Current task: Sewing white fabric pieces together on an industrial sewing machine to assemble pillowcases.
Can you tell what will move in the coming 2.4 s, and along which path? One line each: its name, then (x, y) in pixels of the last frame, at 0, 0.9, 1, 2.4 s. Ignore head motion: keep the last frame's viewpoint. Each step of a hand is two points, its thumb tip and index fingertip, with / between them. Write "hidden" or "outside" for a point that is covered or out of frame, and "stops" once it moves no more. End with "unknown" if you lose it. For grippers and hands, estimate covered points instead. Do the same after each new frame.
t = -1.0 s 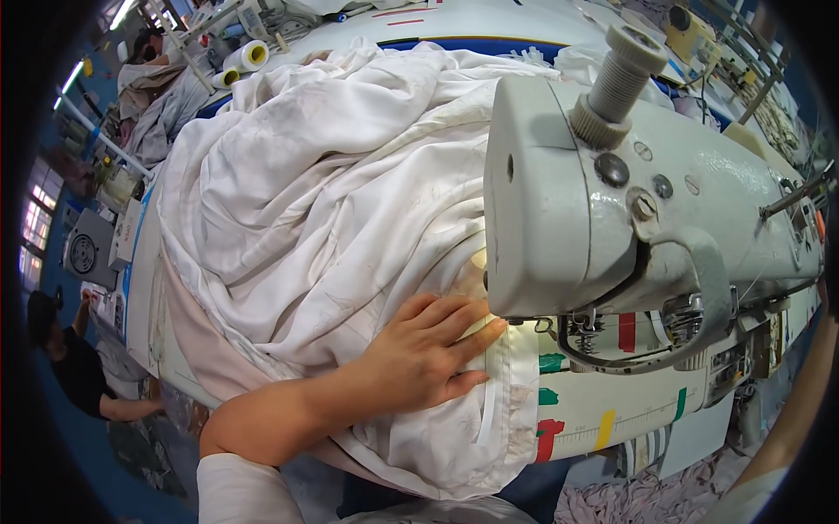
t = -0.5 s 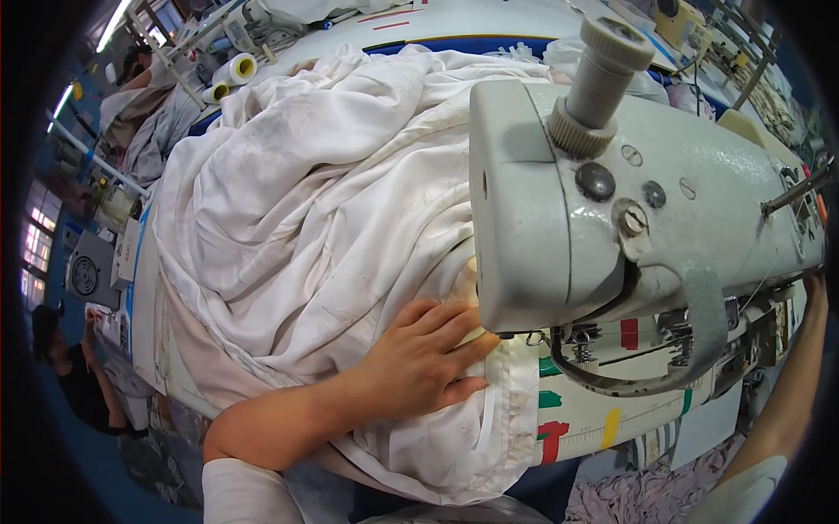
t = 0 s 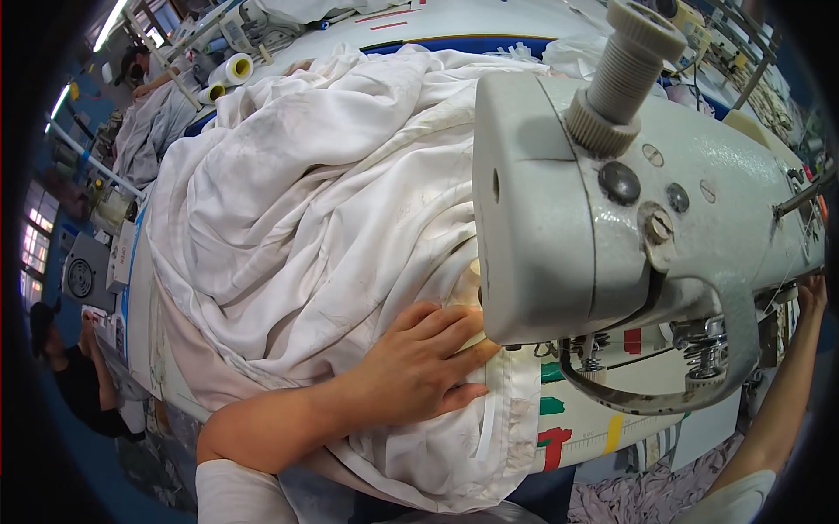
left hand: (483, 391)/(493, 346) (470, 399)/(497, 354) (470, 399)/(496, 356) (465, 372)/(490, 324)
right hand: (821, 248)/(813, 244) (667, 432)/(679, 412) (602, 466)/(605, 448) (503, 488)/(491, 471)

